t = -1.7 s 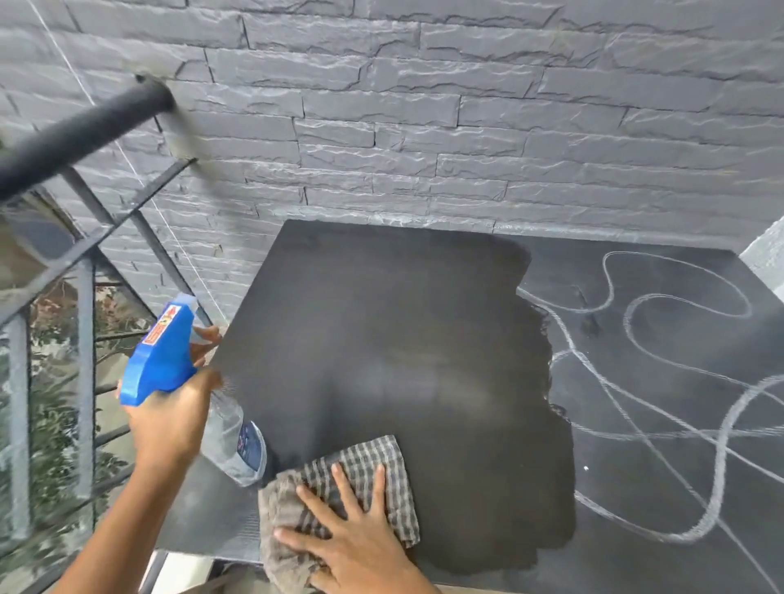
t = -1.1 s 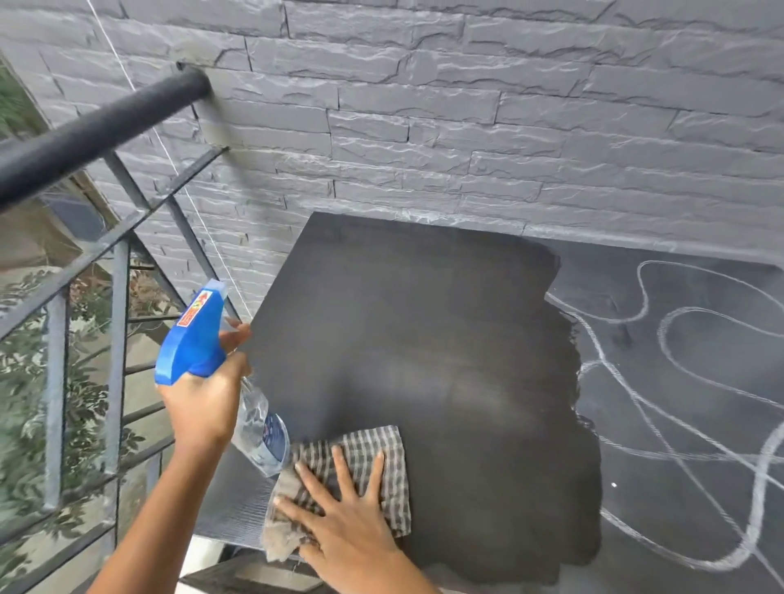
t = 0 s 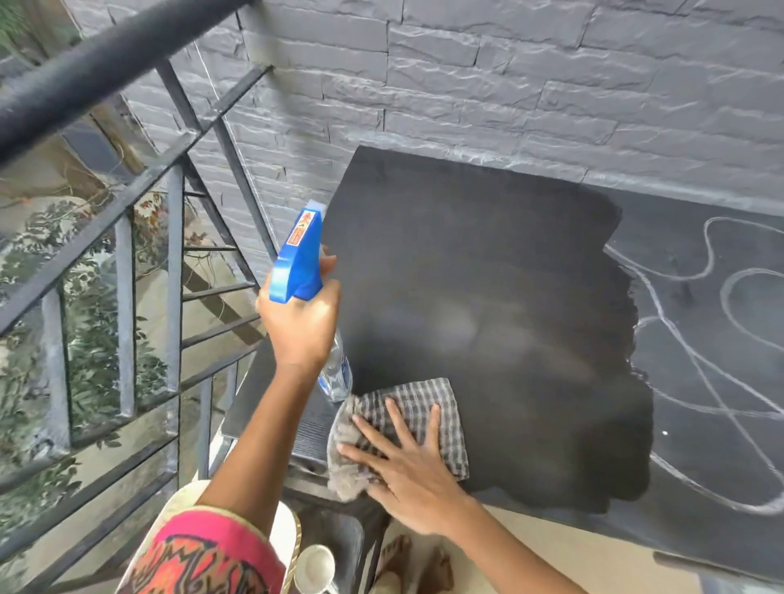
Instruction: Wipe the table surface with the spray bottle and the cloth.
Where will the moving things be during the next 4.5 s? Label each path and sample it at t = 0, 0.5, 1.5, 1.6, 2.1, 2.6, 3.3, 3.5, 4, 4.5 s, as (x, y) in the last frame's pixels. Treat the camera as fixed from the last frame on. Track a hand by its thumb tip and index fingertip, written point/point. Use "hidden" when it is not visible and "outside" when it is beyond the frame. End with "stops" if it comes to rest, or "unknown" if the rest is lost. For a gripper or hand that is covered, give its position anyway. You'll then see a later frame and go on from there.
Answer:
clear spray bottle with blue trigger head: (305, 285) (313, 283) (323, 291) (345, 293) (463, 336) (438, 379) (660, 572) (678, 593) (736, 550) (738, 375)
checkered grey cloth: (397, 435) (421, 295) (495, 408) (487, 420) (564, 502) (451, 479) outside outside outside outside
left hand: (328, 285)/(331, 257) (330, 283)/(331, 253) (355, 294)/(359, 248) (373, 296)/(382, 251) (488, 342)/(518, 307) (486, 382)/(490, 327) (685, 570)/outside (688, 593)/outside (736, 571)/(765, 579) (734, 384)/(737, 402)
right hand: (364, 485)/(345, 449) (383, 302)/(380, 280) (455, 431)/(449, 381) (468, 489)/(450, 407) (568, 573)/(526, 515) (451, 511)/(412, 477) outside outside outside outside

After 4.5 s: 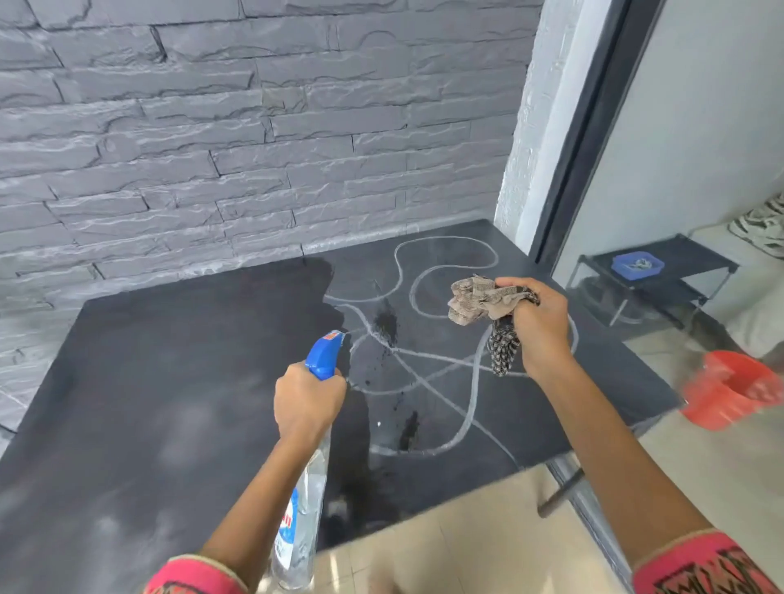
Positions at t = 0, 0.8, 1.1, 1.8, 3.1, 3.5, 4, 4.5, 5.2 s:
clear spray bottle with blue trigger head: (321, 369) (296, 255) (280, 225) (264, 239) (266, 230) (266, 226) (239, 260) (248, 291) (262, 297)
checkered grey cloth: (492, 309) (417, 244) (359, 296) (303, 262) (374, 250) (362, 291) (343, 311) (388, 304) (385, 321)
left hand: (328, 375)/(323, 388) (305, 260)/(313, 258) (294, 230)/(301, 217) (281, 238)/(271, 246) (282, 231)/(283, 222) (282, 230)/(283, 213) (262, 267)/(262, 238) (271, 295)/(271, 267) (279, 298)/(280, 278)
right hand: (517, 311)/(495, 280) (429, 238)/(424, 222) (359, 291)/(352, 279) (286, 274)/(276, 263) (367, 260)/(358, 246) (363, 309)/(342, 290) (333, 329)/(318, 315) (369, 318)/(360, 298) (367, 337)/(359, 314)

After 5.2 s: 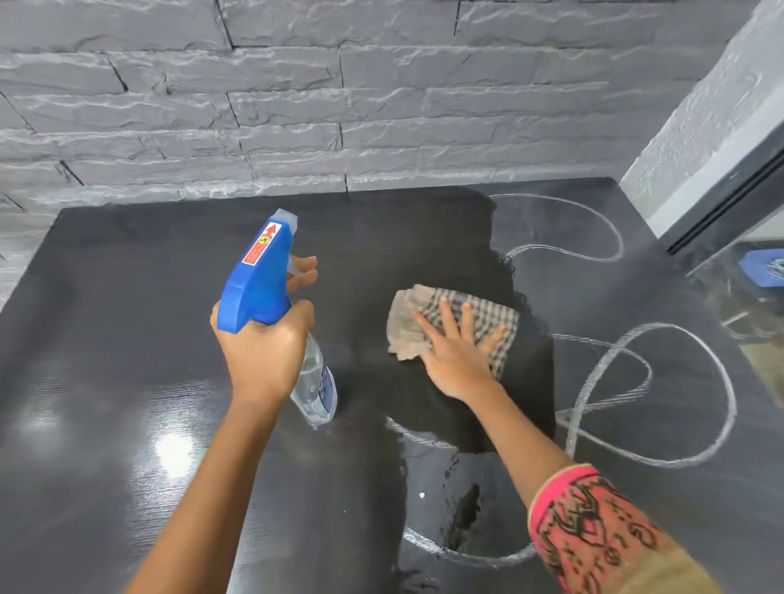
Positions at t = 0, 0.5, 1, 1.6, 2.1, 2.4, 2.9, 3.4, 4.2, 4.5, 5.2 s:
clear spray bottle with blue trigger head: (270, 307) (247, 367) (186, 557) (202, 571) (208, 539) (213, 538) (212, 547) (214, 547) (205, 542) (339, 568) outside
checkered grey cloth: (450, 327) (499, 416) (419, 536) (430, 585) (454, 551) outside outside (456, 441) (524, 507) outside outside
left hand: (299, 309)/(305, 277) (288, 362)/(293, 328) (250, 537)/(256, 485) (256, 540)/(256, 511) (259, 534)/(268, 470) (259, 532)/(264, 474) (256, 536)/(261, 485) (257, 534)/(264, 480) (254, 535)/(264, 473) (361, 565)/(406, 524) outside
right hand: (420, 344)/(413, 308) (500, 434)/(470, 392) outside/(385, 552) outside outside/(389, 535) outside outside (421, 462)/(411, 414) (496, 536)/(477, 481) outside outside

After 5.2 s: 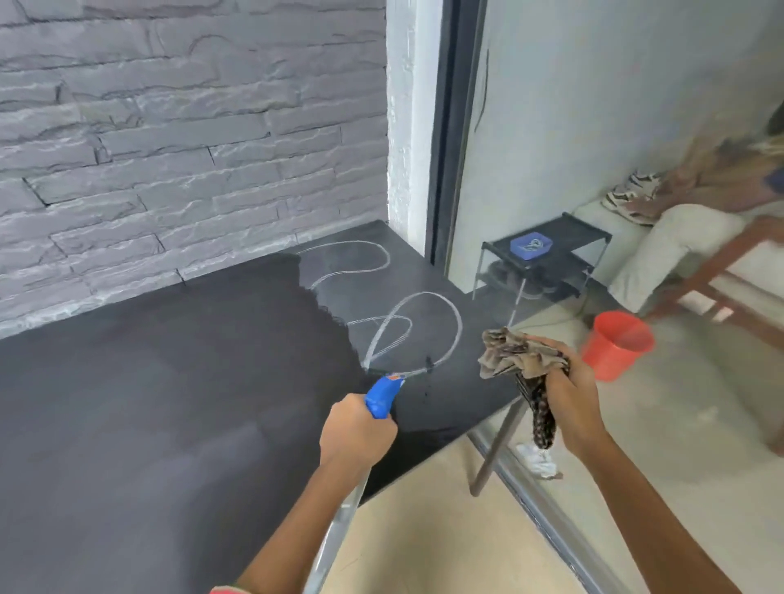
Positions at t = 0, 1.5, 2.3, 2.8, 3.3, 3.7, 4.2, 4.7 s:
clear spray bottle with blue trigger head: (380, 403) (285, 249) (233, 217) (235, 232) (234, 227) stops
checkered grey cloth: (523, 367) (412, 237) (326, 282) (276, 261) (330, 262) (354, 262) (311, 279) (330, 254)
left hand: (376, 421)/(374, 429) (298, 262)/(294, 268) (251, 221)/(253, 200) (249, 228)/(243, 235) (250, 225)/(248, 218) (250, 223)/(246, 206) stops
right hand: (539, 366)/(522, 343) (417, 229)/(407, 217) (322, 296)/(308, 278) (265, 272)/(250, 259) (330, 271)/(315, 258) (358, 272)/(340, 257) (310, 288)/(291, 286) (326, 260)/(315, 249)

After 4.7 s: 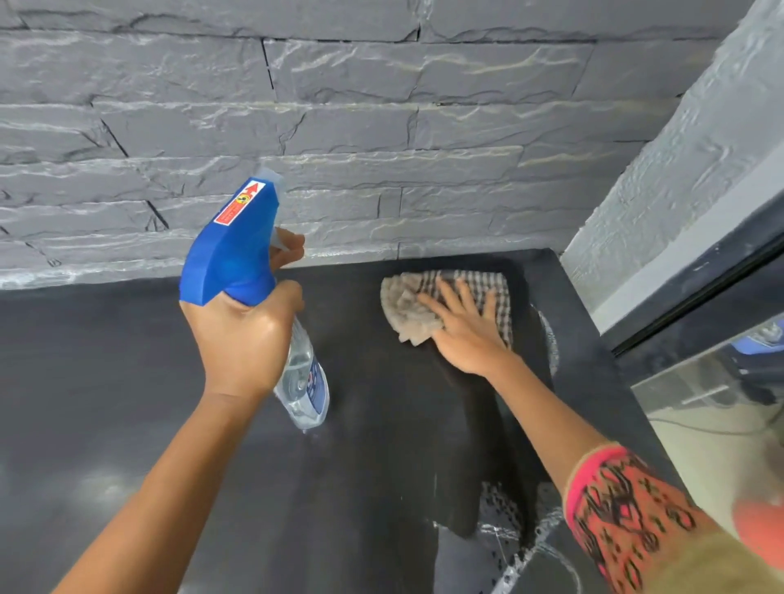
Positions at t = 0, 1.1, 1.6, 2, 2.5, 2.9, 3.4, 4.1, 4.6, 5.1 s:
clear spray bottle with blue trigger head: (249, 285) outside outside outside hidden hidden hidden hidden hidden outside
checkered grey cloth: (445, 306) (523, 534) outside outside outside outside outside outside outside hidden
left hand: (289, 287)/(289, 247) outside outside outside outside unknown
right hand: (434, 317)/(421, 285) (519, 561)/(484, 491) outside outside/(432, 553) outside outside outside outside outside unknown

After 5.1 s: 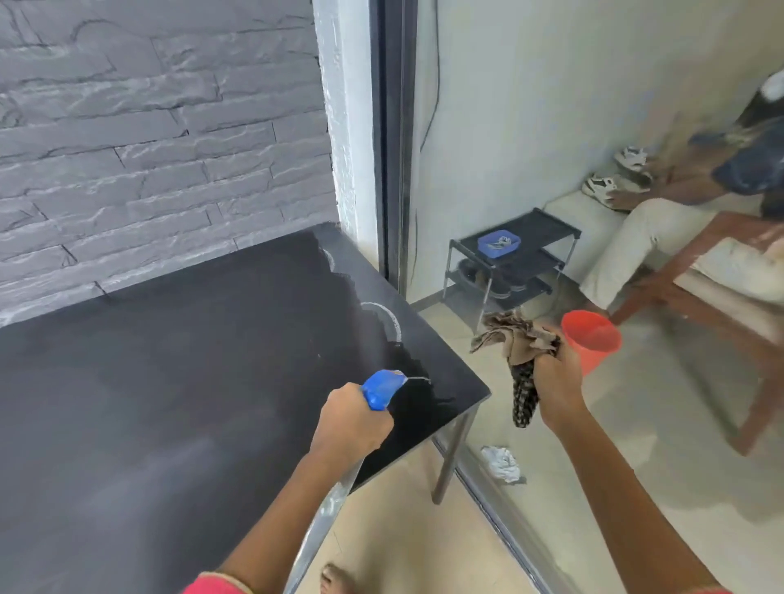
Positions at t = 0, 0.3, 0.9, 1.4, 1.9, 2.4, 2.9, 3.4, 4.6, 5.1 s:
clear spray bottle with blue trigger head: (379, 397) (361, 365) (304, 288) (284, 238) (238, 200) (224, 204) (228, 207) (229, 206) (226, 209) (178, 255)
checkered grey cloth: (517, 350) (511, 336) (452, 273) (404, 236) (349, 283) (321, 241) (312, 236) (328, 262) (336, 259) (274, 289)
left hand: (379, 412)/(374, 414) (366, 380)/(361, 381) (312, 308)/(309, 315) (292, 258)/(288, 259) (257, 212)/(258, 190) (241, 207)/(241, 188) (244, 211)/(243, 188) (243, 207)/(241, 184) (240, 210)/(238, 193) (201, 252)/(196, 246)
right hand: (532, 360)/(523, 335) (519, 342)/(511, 318) (463, 281)/(451, 248) (410, 236)/(400, 215) (340, 282)/(330, 266) (315, 250)/(305, 232) (312, 241)/(300, 226) (327, 264)/(320, 258) (336, 269)/(326, 253) (261, 304)/(248, 283)

